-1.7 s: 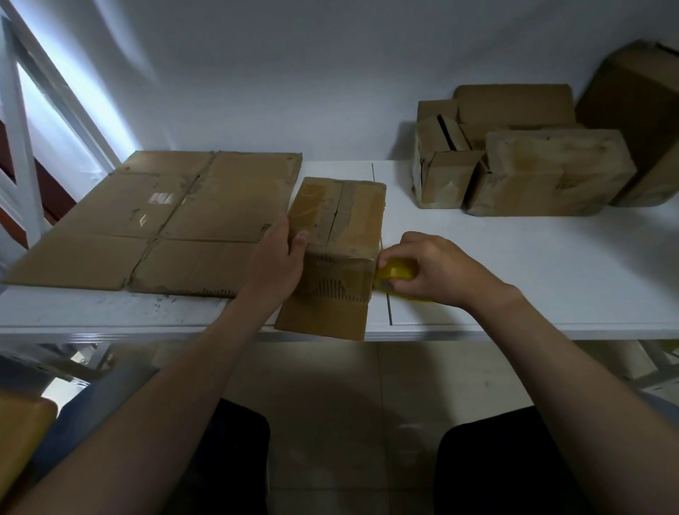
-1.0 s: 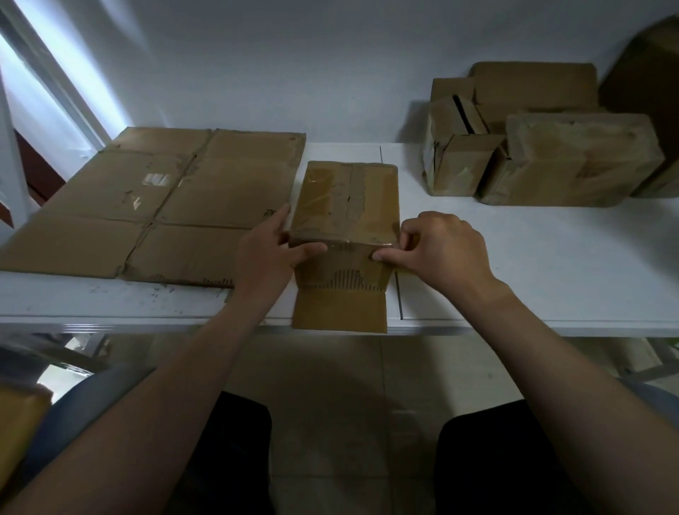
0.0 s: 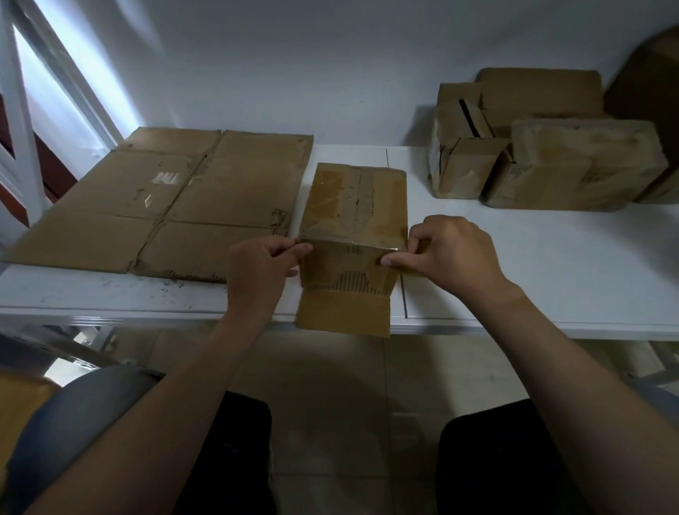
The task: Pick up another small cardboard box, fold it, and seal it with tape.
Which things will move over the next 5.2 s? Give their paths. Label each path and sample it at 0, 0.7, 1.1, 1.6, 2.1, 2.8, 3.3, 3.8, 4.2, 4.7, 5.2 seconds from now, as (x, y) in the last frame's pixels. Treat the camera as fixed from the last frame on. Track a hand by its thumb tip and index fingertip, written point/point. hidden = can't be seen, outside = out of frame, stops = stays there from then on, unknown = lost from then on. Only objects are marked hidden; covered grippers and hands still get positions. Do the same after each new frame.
small cardboard box with shipping label: (351, 242) (346, 217) (348, 217) (358, 212) (369, 205) (375, 206) (375, 206) (371, 206) (378, 239) (388, 276) (396, 269)
yellow tape roll: (410, 263) (402, 260) (408, 265) (396, 267) (391, 265) (381, 279) (387, 278) (384, 278) (369, 316) (363, 369) (371, 369)
small white box cutter: hidden hidden hidden hidden hidden hidden (450, 274) (430, 194) (428, 236) (417, 275) (357, 301)
left hand: (309, 242)/(305, 238) (379, 243)/(322, 201) (383, 244)/(316, 201) (363, 241)/(335, 210) (366, 236)/(347, 206) (353, 268)/(355, 269) (365, 262)/(362, 259) (376, 258)/(346, 234) (355, 286)/(348, 256) (357, 333)/(348, 296) (359, 323)/(351, 320)
right hand: (383, 260)/(419, 260) (386, 288)/(382, 233) (390, 280)/(397, 247) (371, 288)/(377, 241) (378, 267)/(381, 226) (372, 267)/(373, 234) (445, 276)/(462, 282) (423, 194)/(425, 200) (422, 230)/(426, 247) (410, 276)/(425, 273) (349, 310)/(350, 296)

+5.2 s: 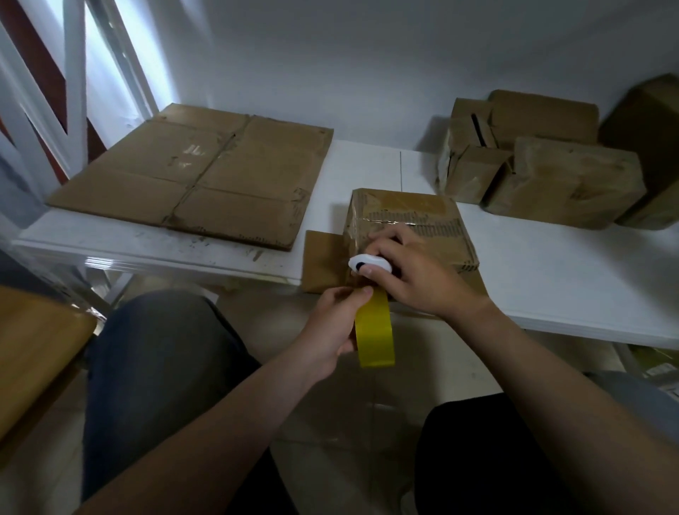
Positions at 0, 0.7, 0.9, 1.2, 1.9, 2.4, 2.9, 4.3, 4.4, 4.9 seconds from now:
small cardboard box with shipping label: (405, 242) (400, 233) (402, 233) (402, 234) (401, 235) (399, 244) (413, 240) (424, 238) (430, 240) (434, 231)
yellow tape roll: (373, 327) (380, 332) (380, 333) (379, 331) (374, 330) (356, 335) (318, 271) (387, 288) (388, 281) (379, 189)
small white box cutter: (370, 263) (369, 276) (365, 276) (366, 275) (377, 280) (412, 237) hidden (440, 191) (457, 195) (487, 212)
left hand: (369, 286)/(359, 286) (370, 289)/(367, 285) (371, 290)/(367, 284) (374, 288)/(372, 282) (369, 289)/(368, 283) (360, 291)/(361, 287) (324, 223)/(326, 225) (390, 255)/(379, 239) (390, 248)/(372, 231) (392, 178)/(384, 151)
right hand: (363, 268)/(363, 261) (365, 283)/(365, 276) (357, 279)/(367, 275) (355, 277)/(368, 271) (369, 283)/(378, 280) (402, 240)/(405, 239) (364, 242)/(375, 224) (430, 191)/(431, 206) (445, 193)/(451, 213) (469, 213)/(476, 233)

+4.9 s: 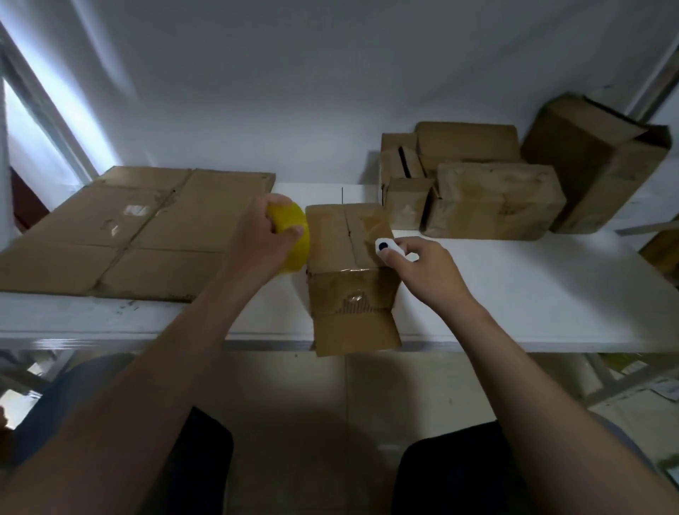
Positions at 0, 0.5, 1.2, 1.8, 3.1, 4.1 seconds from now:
small cardboard box with shipping label: (351, 271) (331, 271) (320, 270) (309, 270) stops
yellow tape roll: (290, 236) (278, 277) (255, 300) (293, 308) (387, 298) (391, 276)
small white box cutter: (390, 248) (401, 279) (407, 283) (407, 283) hidden hidden
left hand: (300, 224)/(288, 199) (289, 264)/(280, 236) (263, 276)/(256, 252) (276, 277)/(291, 266) (240, 245)/(251, 248) (262, 245)/(267, 248)
right hand: (383, 248)/(395, 267) (399, 277)/(425, 294) (319, 283)/(320, 256) (270, 326)/(299, 266) (371, 311)/(356, 278) (376, 287)/(360, 271)

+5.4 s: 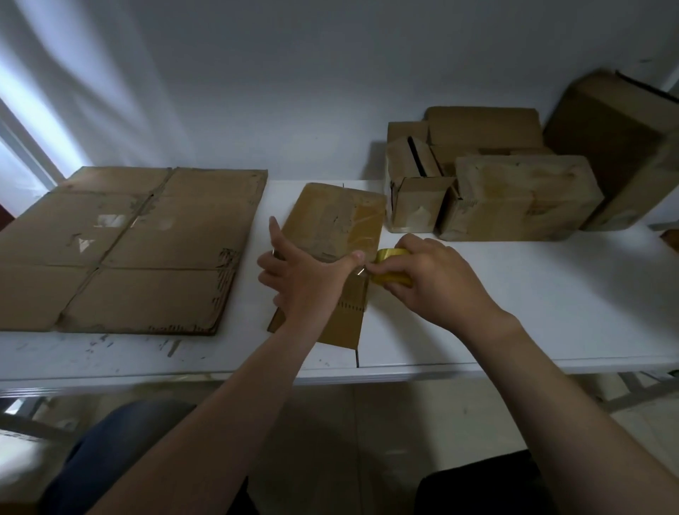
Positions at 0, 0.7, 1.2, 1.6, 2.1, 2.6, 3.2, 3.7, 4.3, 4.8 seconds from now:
small cardboard box with shipping label: (333, 253) (331, 258) (337, 253) (338, 257) (332, 256) (328, 244) (331, 246) (331, 244) (336, 235) (330, 244)
yellow tape roll: (393, 268) (393, 271) (393, 282) (395, 282) (395, 284) (376, 284) (399, 291) (395, 311) (380, 296) (329, 332)
left hand: (360, 253)/(273, 222) (283, 243)/(270, 232) (368, 249)/(303, 219) (359, 265)/(302, 200) (282, 255)/(279, 248) (328, 263)/(270, 244) (360, 263)/(329, 233) (363, 265)/(331, 234) (350, 260)/(327, 229) (305, 280)/(297, 232)
right hand: (381, 283)/(366, 266) (380, 283)/(368, 250) (383, 280)/(366, 252) (382, 280)/(368, 246) (382, 282)/(371, 246) (360, 289)/(352, 239) (375, 294)/(395, 270) (366, 311)/(380, 260) (356, 293)/(362, 255) (306, 326)/(307, 285)

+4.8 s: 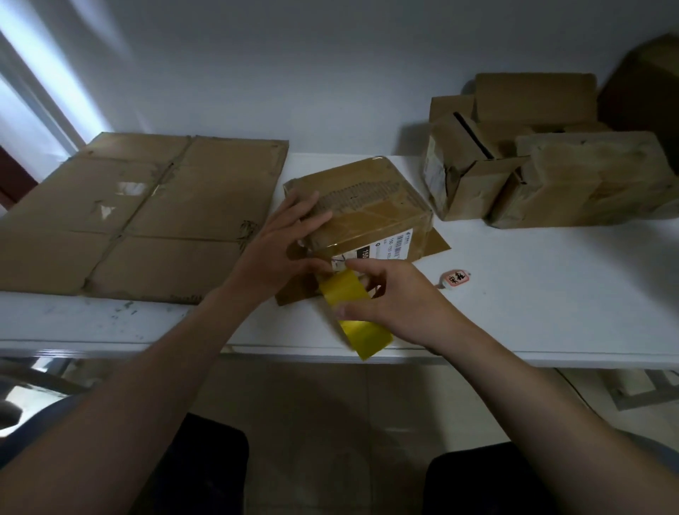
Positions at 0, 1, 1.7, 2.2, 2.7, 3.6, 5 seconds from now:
small cardboard box with shipping label: (361, 220) (360, 220) (367, 220) (367, 220) (361, 219) (363, 299) (364, 293)
yellow tape roll: (356, 312) (363, 306) (371, 307) (372, 307) (373, 310) (318, 414) (332, 423)
small white box cutter: (454, 279) (454, 279) (455, 283) (452, 285) (439, 226) (423, 318) (317, 367)
left hand: (331, 257)/(323, 207) (304, 233)/(316, 210) (362, 276)/(346, 272) (362, 277)/(349, 270) (365, 284)/(343, 271) (331, 369)/(321, 325) (317, 360)/(323, 355)
right hand: (333, 305)/(334, 262) (352, 284)/(357, 255) (453, 282)/(448, 272) (454, 283)/(452, 279) (428, 229)/(431, 241) (418, 308)/(434, 315) (318, 365)/(319, 351)

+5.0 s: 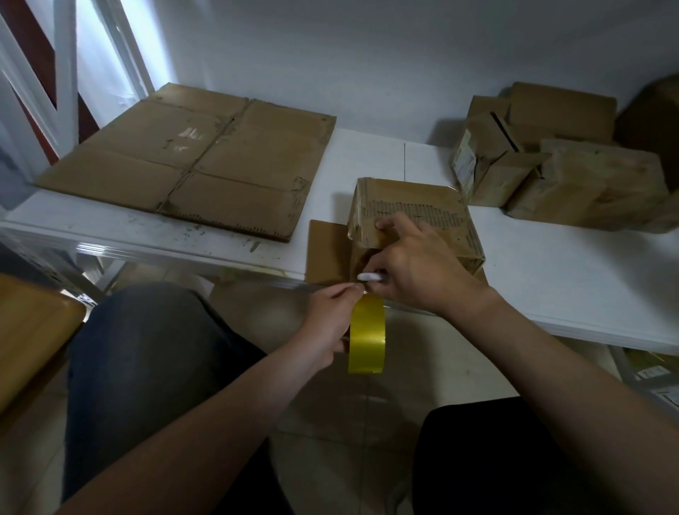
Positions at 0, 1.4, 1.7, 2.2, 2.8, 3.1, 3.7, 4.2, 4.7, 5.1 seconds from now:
small cardboard box with shipping label: (410, 234) (429, 225) (429, 225) (423, 224) (418, 217) (417, 215) (412, 213) (410, 214) (411, 215) (417, 213)
yellow tape roll: (367, 333) (374, 310) (380, 305) (342, 288) (317, 261) (319, 256) (320, 254) (321, 255) (325, 258) (344, 261)
small white box cutter: (371, 277) (523, 257) (512, 269) (511, 273) stops
left hand: (362, 283)/(364, 283) (388, 263)/(390, 264) (393, 259)/(395, 260) (352, 242)/(354, 244) (326, 217)/(328, 220) (323, 215)/(330, 218) (321, 214)/(329, 214) (321, 214)/(330, 214) (327, 217)/(334, 216) (354, 230)/(360, 214)
right hand: (367, 281)/(366, 275) (509, 252)/(518, 245) (512, 270)/(520, 262) (481, 221)/(473, 201) (361, 235)/(370, 199) (364, 253)/(372, 195) (358, 232)/(375, 199) (362, 212)/(373, 212) (358, 254)/(373, 205) (363, 216)/(371, 187)

